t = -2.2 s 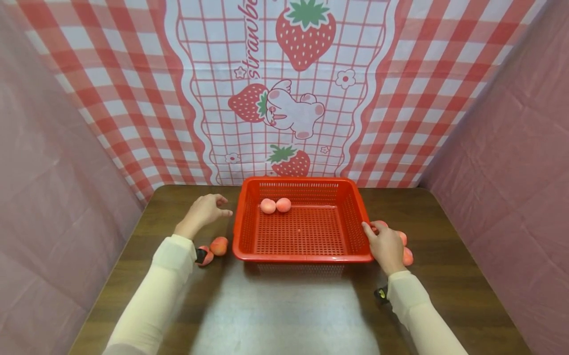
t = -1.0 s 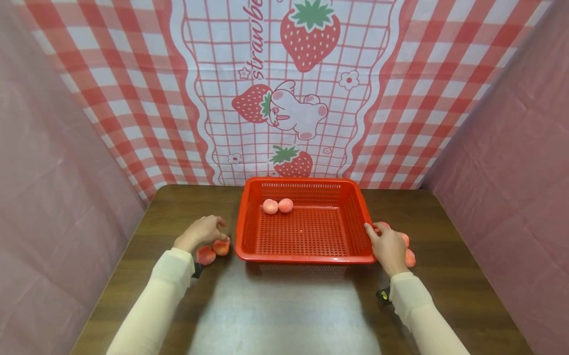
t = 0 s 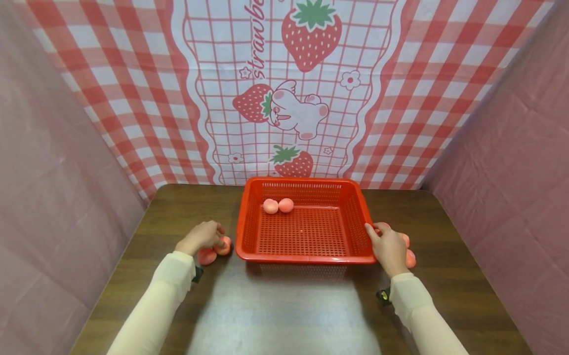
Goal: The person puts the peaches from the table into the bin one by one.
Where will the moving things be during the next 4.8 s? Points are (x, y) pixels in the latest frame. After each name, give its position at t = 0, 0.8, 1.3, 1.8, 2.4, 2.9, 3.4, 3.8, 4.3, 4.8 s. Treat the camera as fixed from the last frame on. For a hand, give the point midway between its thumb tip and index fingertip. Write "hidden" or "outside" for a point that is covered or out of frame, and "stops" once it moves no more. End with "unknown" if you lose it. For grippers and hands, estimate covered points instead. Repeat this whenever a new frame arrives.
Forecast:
orange-pink peach: (223, 246) (224, 243) (224, 240) (223, 233) (222, 220) (222, 212) (224, 206) (227, 196) (231, 190) (240, 184)
left hand: (231, 240) (232, 241) (232, 237) (230, 229) (228, 217) (228, 211) (230, 203) (234, 195) (238, 189) (247, 182)

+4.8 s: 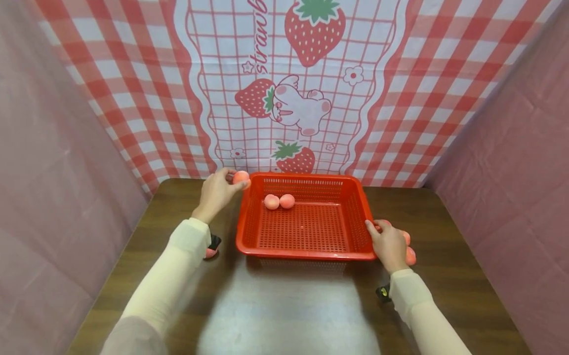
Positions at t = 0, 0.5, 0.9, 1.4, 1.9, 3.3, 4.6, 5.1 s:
orange-pink peach: (242, 179) (252, 176) (258, 174) (265, 175) (278, 179) (293, 188) (300, 200) (301, 202)
left hand: (248, 178) (259, 175) (265, 172) (272, 173) (285, 176) (300, 187) (308, 198) (309, 201)

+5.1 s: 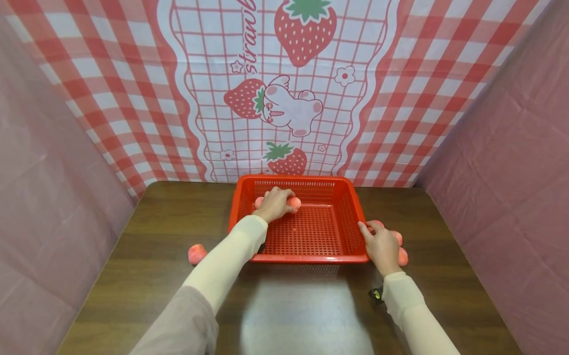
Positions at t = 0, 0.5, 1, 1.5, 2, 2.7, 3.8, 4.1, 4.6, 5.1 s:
left hand: (302, 202) (299, 201) (298, 201) (298, 200) (292, 196) (277, 189) (247, 192) (238, 196) (228, 208) (222, 217)

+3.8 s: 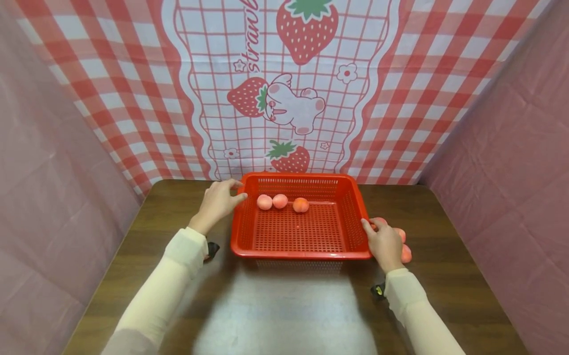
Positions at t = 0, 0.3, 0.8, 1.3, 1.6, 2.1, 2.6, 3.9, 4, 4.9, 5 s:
pink peach: (202, 251) (202, 251) (202, 251) (202, 251) (202, 251) (202, 251) (204, 252) (205, 252) (205, 251) (206, 237) (207, 233)
left hand: (251, 190) (241, 194) (232, 205) (226, 214) (222, 222) (217, 233) (212, 243) (211, 247) (211, 246) (211, 233) (211, 229)

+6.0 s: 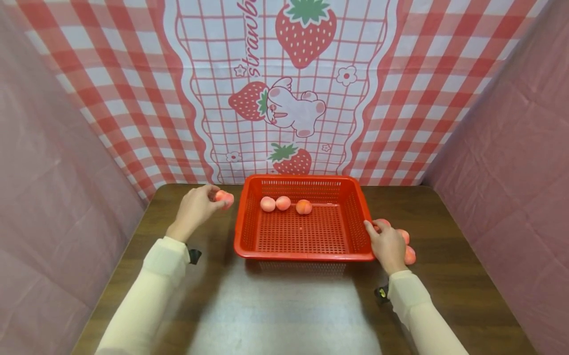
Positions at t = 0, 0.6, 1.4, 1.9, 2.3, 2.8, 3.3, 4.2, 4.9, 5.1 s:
pink peach: (224, 199) (244, 189) (263, 191) (269, 193) (271, 194) (274, 195) (276, 199) (273, 211) (269, 219) (269, 218)
left hand: (228, 196) (250, 187) (269, 189) (274, 190) (276, 190) (279, 191) (282, 196) (280, 211) (276, 218) (276, 219)

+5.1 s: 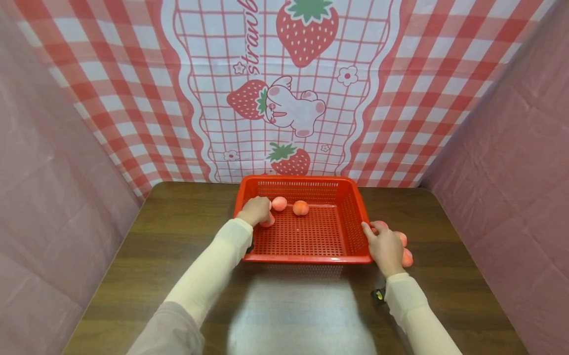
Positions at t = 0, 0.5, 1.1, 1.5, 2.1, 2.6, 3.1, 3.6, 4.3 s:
left hand: (273, 219) (274, 219) (278, 209) (276, 203) (270, 197) (256, 193) (246, 199) (244, 205) (244, 205)

